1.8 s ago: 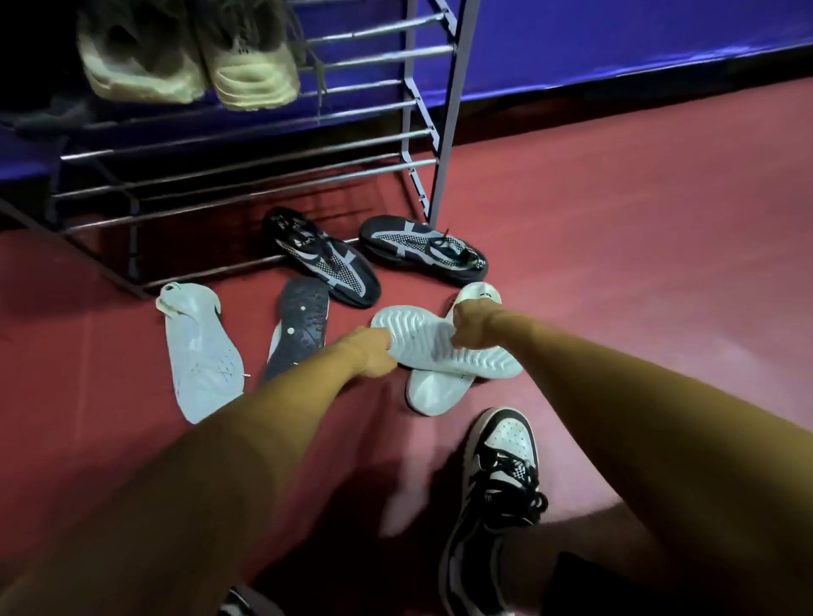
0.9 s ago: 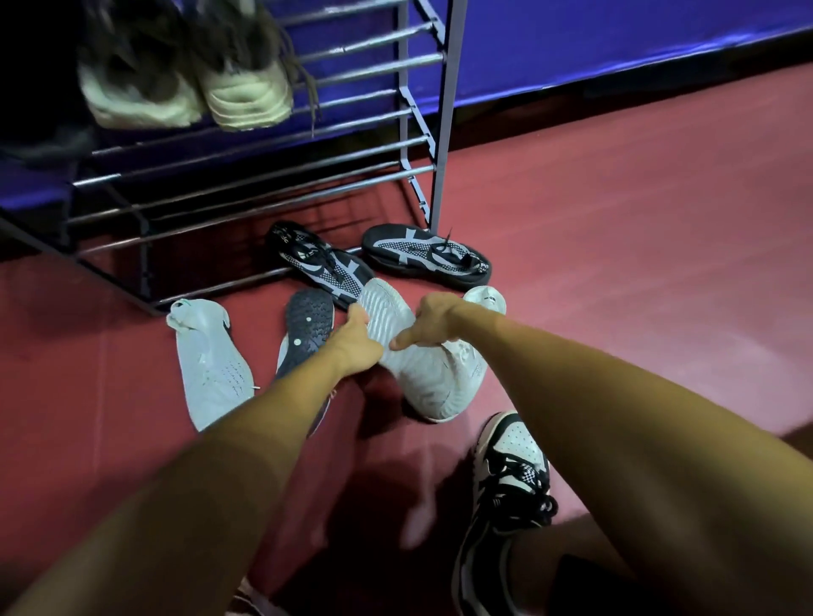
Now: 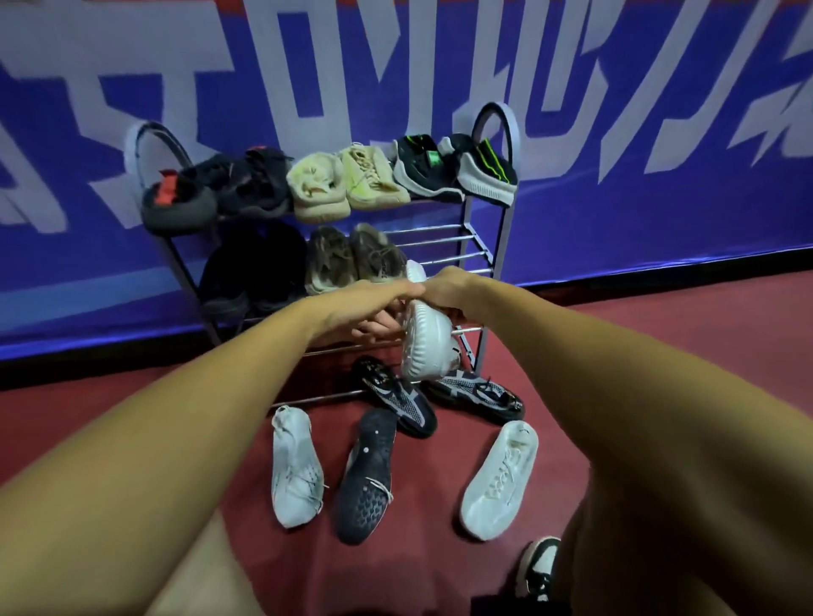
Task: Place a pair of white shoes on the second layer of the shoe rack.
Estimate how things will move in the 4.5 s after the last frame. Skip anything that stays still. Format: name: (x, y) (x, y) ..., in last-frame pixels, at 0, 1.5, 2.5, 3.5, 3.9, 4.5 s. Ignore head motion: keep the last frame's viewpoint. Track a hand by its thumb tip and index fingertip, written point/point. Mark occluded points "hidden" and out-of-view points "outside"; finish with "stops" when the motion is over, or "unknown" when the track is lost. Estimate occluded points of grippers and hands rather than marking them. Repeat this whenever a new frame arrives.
white sneaker: (427, 330) (430, 272) (426, 262) (417, 258) stops
white sneaker: (500, 480) (500, 480) (500, 480) (500, 480) (500, 480) (492, 450)
left hand: (426, 295)/(409, 315) (436, 302)/(419, 291) (424, 308)/(423, 293) (455, 419)/(458, 404) (476, 462)/(476, 454) (474, 458)/(476, 447)
right hand: (405, 295)/(424, 306) (452, 289)/(454, 286) (440, 276)/(441, 290) (502, 433)/(506, 437) (523, 470)/(527, 478) (512, 480)/(511, 477)

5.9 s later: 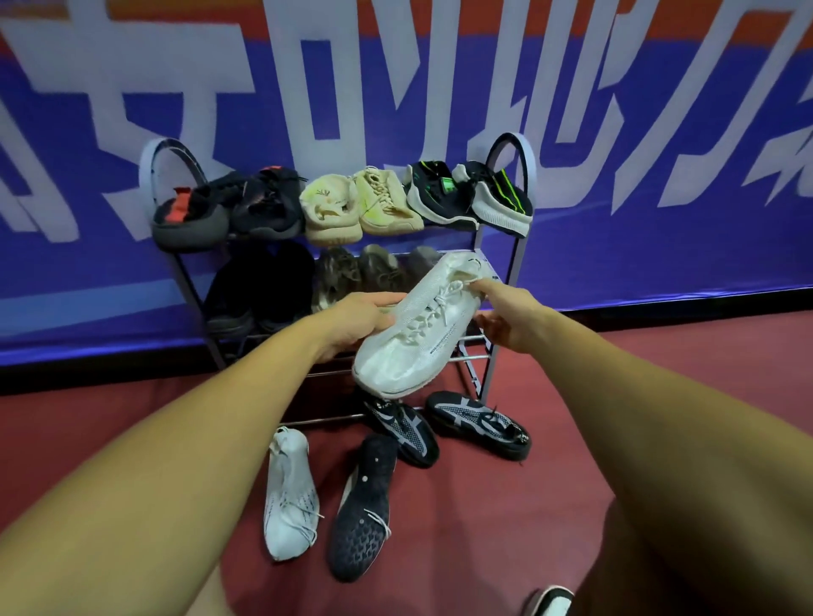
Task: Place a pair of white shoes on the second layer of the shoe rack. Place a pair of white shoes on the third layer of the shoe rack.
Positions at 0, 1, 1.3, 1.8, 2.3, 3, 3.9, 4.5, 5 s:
white sneaker: (423, 324) (438, 289) (461, 274) (470, 276) (477, 275) (478, 274) stops
left hand: (392, 323)/(417, 301) (404, 302)/(413, 299) (436, 292)/(437, 282) (476, 286)/(453, 279) (481, 288)/(462, 296) (480, 314)/(467, 301) (335, 370)/(340, 356) (268, 436)/(273, 425) (283, 508)/(281, 483)
right hand: (465, 288)/(469, 301) (458, 281)/(463, 301) (478, 299)/(481, 299) (490, 308)/(492, 295) (495, 303)/(506, 292) (497, 306)/(495, 305) (418, 341)/(420, 345) (316, 412)/(320, 412) (305, 507)/(321, 508)

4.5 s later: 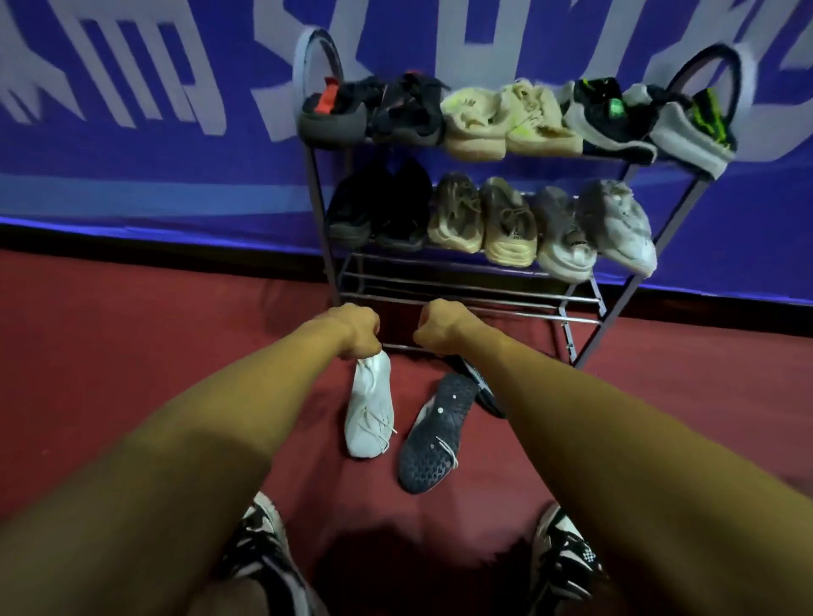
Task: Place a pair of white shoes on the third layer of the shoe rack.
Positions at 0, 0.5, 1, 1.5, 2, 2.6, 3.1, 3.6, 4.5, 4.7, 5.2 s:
white mesh water shoe: (370, 404) (369, 393) (371, 387) (377, 340) (377, 310) (364, 277) stops
white water shoe with dark sole: (437, 432) (437, 432) (437, 432) (437, 432) (437, 432) (437, 432) (437, 432) (437, 432) (427, 398) (433, 367) (429, 295)
left hand: (372, 344)/(375, 337) (365, 415)/(364, 394) (361, 414)/(351, 371) (350, 376)/(356, 369) (367, 353)/(374, 334) (359, 305)/(354, 286) (370, 321)/(355, 294) (415, 409)/(410, 381) (426, 396)/(430, 373) (422, 367)/(424, 349) (402, 280)/(405, 292)
right hand: (419, 334)/(421, 335) (384, 420)/(397, 425) (381, 417)/(388, 417) (388, 376)/(393, 366) (396, 335)/(394, 327) (381, 289)/(385, 271) (378, 311)/(381, 296) (434, 403)/(434, 402) (446, 385)/(462, 381) (449, 365)/(457, 351) (458, 283)/(462, 290)

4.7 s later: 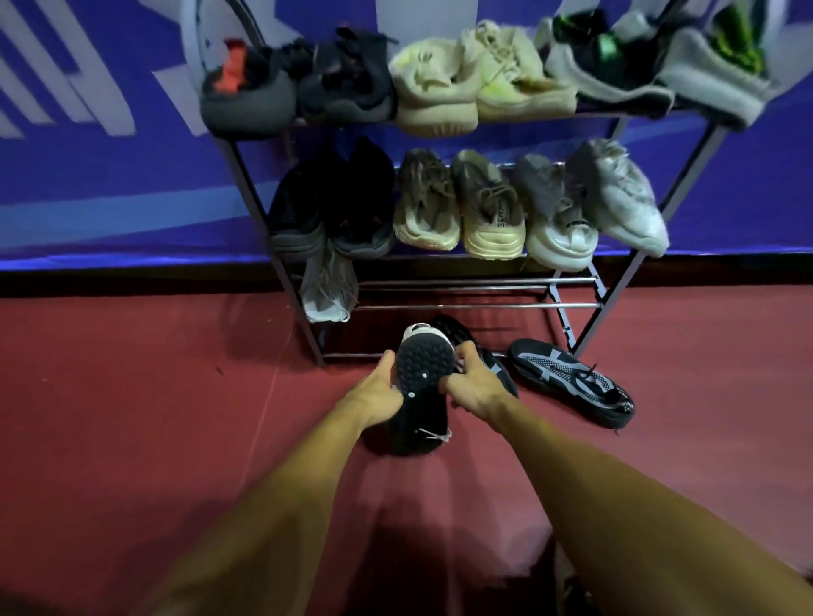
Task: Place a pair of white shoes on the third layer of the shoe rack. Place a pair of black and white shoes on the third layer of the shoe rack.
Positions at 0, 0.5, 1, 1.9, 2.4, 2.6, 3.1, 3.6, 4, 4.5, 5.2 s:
white water shoe with dark sole: (420, 387) (403, 313) (386, 308) (378, 288) stops
black and white mesh shoe: (489, 362) (489, 362) (489, 362) (489, 362) (489, 362) (489, 362) (489, 362) (472, 368) (459, 405) (453, 394) (444, 309)
left hand: (409, 390)/(408, 366) (368, 300)/(373, 313) (379, 325)/(368, 321) (367, 300)/(370, 304) (372, 316)/(370, 315) (398, 345)/(394, 345) (455, 374)/(458, 373) (476, 381)/(475, 383) (450, 418)/(431, 417) (427, 413)/(428, 418) (420, 336)/(427, 315)
right hand: (439, 383)/(447, 364) (438, 292)/(443, 303) (399, 331)/(399, 335) (388, 305)/(391, 293) (411, 336)/(407, 327) (436, 358)/(430, 352) (484, 385)/(482, 388) (491, 391)/(500, 384) (471, 424)/(475, 436) (480, 414)/(485, 427) (469, 313)/(472, 315)

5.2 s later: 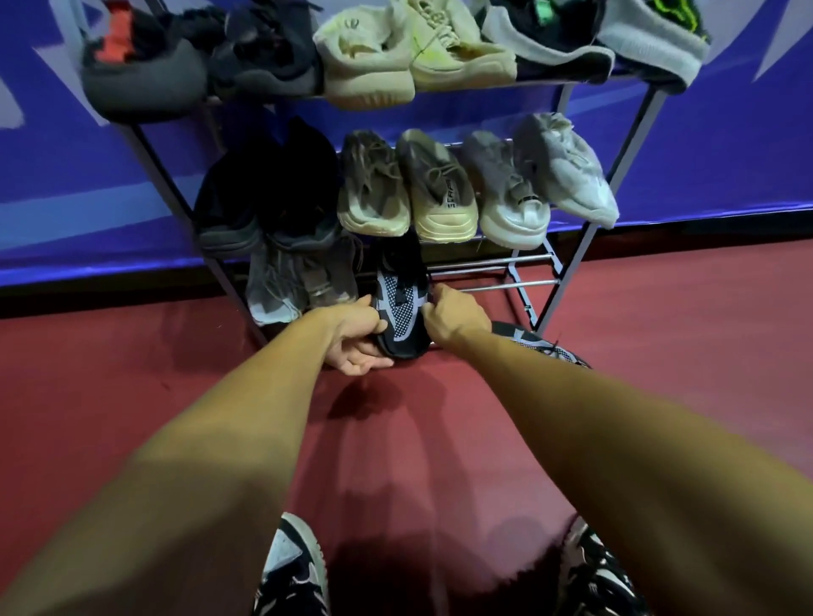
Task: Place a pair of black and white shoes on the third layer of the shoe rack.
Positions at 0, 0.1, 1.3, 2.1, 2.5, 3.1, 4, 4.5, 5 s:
black and white mesh shoe: (401, 298) (397, 295) (387, 280) stops
black and white mesh shoe: (540, 345) (540, 345) (540, 345) (536, 350) (529, 359) (512, 357) (445, 321) (437, 300) (440, 281)
left hand: (379, 330)/(384, 306) (374, 324)/(388, 305) (424, 344)/(433, 325) (519, 366)/(524, 350) (514, 367)/(507, 354) (504, 337)/(495, 325) (439, 276)/(432, 269) (441, 289)/(422, 294) (427, 283)/(431, 274)
right hand: (427, 301)/(431, 302) (423, 297)/(428, 298) (468, 352)/(467, 342) (533, 365)/(538, 356) (554, 386)/(553, 383) (512, 374)/(537, 373) (457, 322)/(457, 332) (450, 279)/(449, 295) (444, 287)/(442, 270)

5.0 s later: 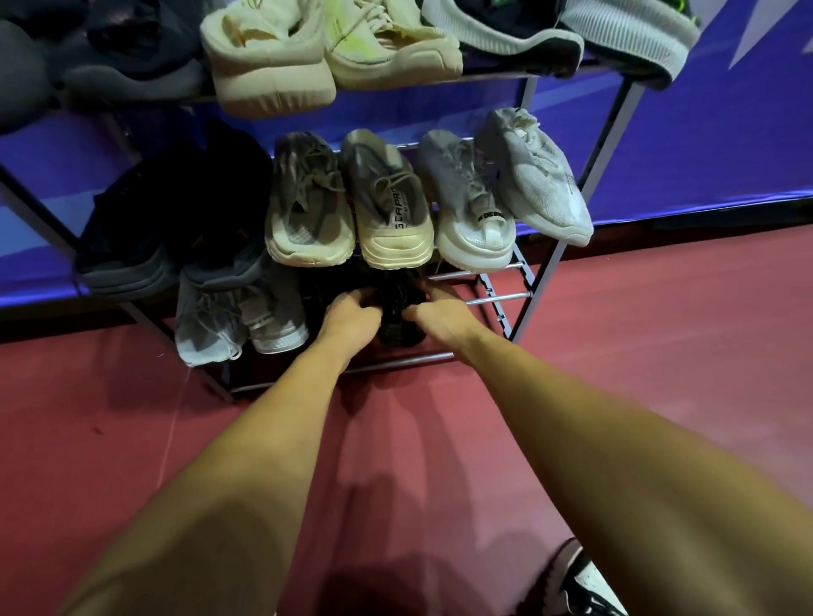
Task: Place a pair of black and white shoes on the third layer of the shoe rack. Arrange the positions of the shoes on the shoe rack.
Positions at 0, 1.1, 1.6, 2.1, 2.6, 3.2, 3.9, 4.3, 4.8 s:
black shoe with red heel tab: (23, 70) (23, 70) outside (31, 70) outside (202, 65) outside outside outside
left hand: (383, 310)/(389, 295) (184, 173)/(194, 160) outside outside outside outside outside (39, 11)/outside outside
right hand: (403, 313)/(401, 291) (259, 214)/(287, 202) (83, 108)/(115, 13) (174, 101)/(176, 71) (176, 93)/(176, 81) outside outside outside (112, 7)/(113, 2)

